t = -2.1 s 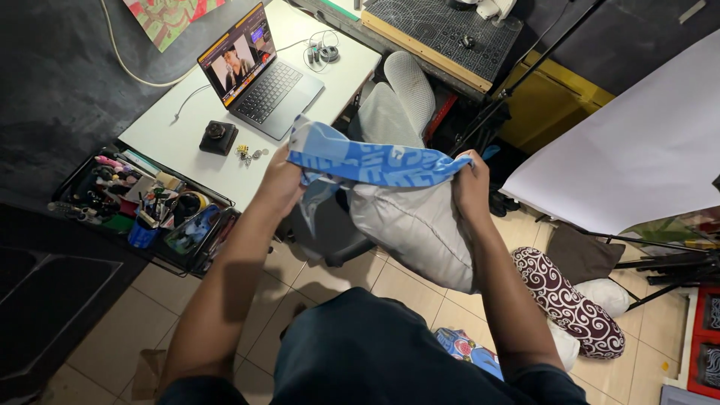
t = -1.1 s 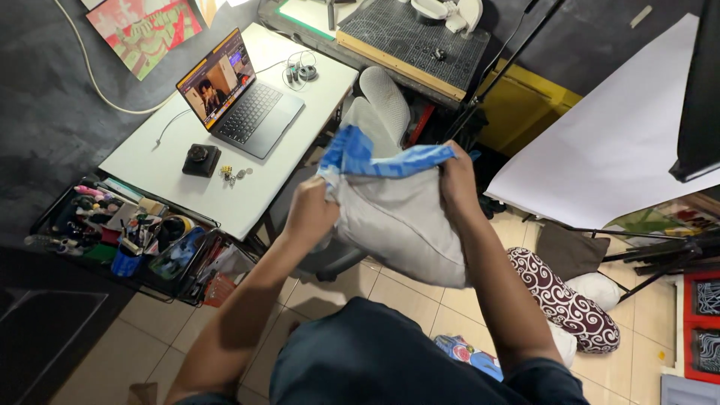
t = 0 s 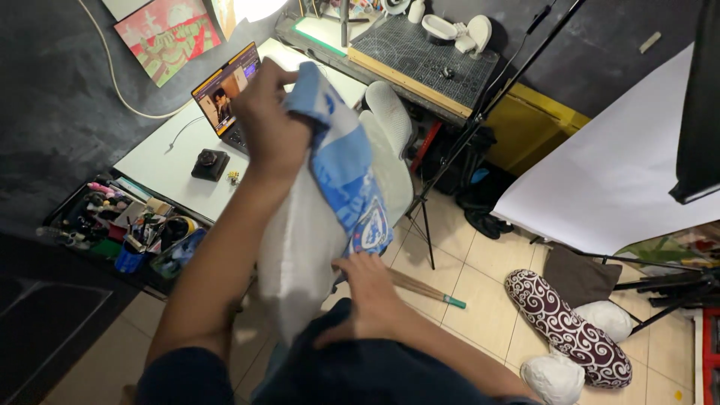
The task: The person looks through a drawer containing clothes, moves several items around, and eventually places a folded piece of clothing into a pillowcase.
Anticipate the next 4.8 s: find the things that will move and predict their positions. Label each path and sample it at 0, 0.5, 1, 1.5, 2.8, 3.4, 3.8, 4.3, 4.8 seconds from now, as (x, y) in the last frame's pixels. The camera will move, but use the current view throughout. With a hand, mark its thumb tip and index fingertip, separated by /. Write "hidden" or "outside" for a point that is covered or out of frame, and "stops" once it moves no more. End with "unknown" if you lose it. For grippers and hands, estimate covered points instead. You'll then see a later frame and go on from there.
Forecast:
blue patterned pillowcase: (343, 163) (386, 89) (401, 37) (420, 112) (378, 219) (381, 219) (410, 240) (400, 248) (395, 196)
white pillow: (304, 253) (371, 169) (412, 211) (341, 214) (297, 256) (285, 285) (260, 304) (308, 219) (430, 276)
left hand: (309, 80)/(291, 83) (308, 38)/(282, 18) outside (330, 50)/(283, 41) (285, 179)/(295, 177) (289, 220)/(285, 207) (291, 294)/(297, 287) (323, 279)/(331, 260) (427, 168)/(419, 140)
right hand: (324, 339)/(330, 266) (495, 200)/(496, 204) (592, 111)/(608, 104) (562, 153)/(559, 104) (447, 196)/(459, 195) (459, 182)/(450, 178) (456, 200)/(447, 195) (428, 209)/(424, 203) (431, 171)/(414, 165)

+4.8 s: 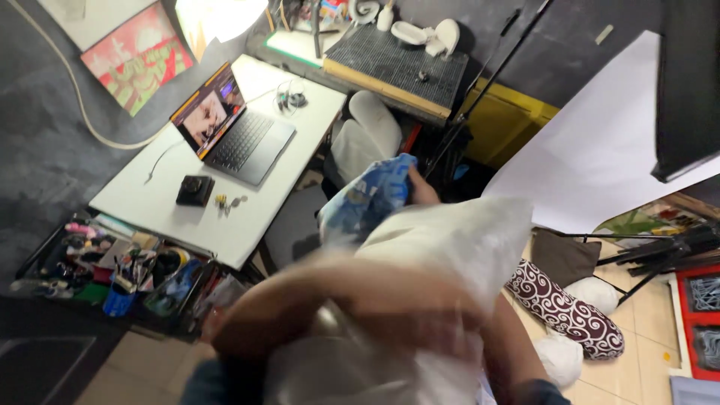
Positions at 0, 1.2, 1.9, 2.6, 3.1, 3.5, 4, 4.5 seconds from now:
blue patterned pillowcase: (369, 199) (400, 153) (356, 114) (320, 193) (322, 208) (317, 213) (292, 194) (340, 120)
white pillow: (416, 287) (394, 278) (359, 255) (328, 292) (334, 299) (332, 297) (336, 252) (342, 233)
left hand: (400, 171)/(389, 143) (351, 202)/(355, 198) (285, 147)/(282, 126) (260, 209)/(263, 206) (278, 221)/(297, 224) (273, 238)/(285, 261) (286, 244)/(298, 246) (257, 170)/(261, 177)
right hand: (403, 170)/(386, 165) (423, 114)/(417, 103) (465, 115)/(466, 118) (386, 210)/(381, 214) (376, 236)/(371, 241) (380, 233)/(379, 238) (389, 214)/(385, 208) (419, 153)/(429, 161)

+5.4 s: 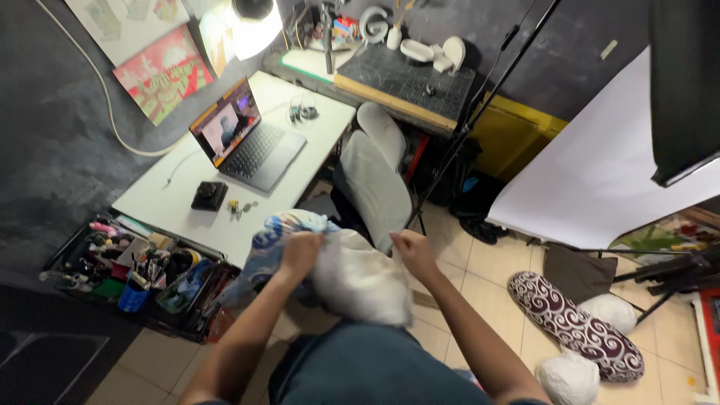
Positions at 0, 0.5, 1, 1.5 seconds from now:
blue patterned pillowcase: (279, 245) (304, 287) (305, 212) (363, 152)
white pillow: (354, 279) (375, 312) (360, 285) (365, 262)
left hand: (320, 237)/(314, 244) (363, 287)/(355, 290) (351, 253)/(330, 232) (333, 212)/(341, 199)
right hand: (389, 238)/(402, 247) (352, 280)/(351, 276) (357, 216)/(352, 219) (421, 175)/(435, 148)

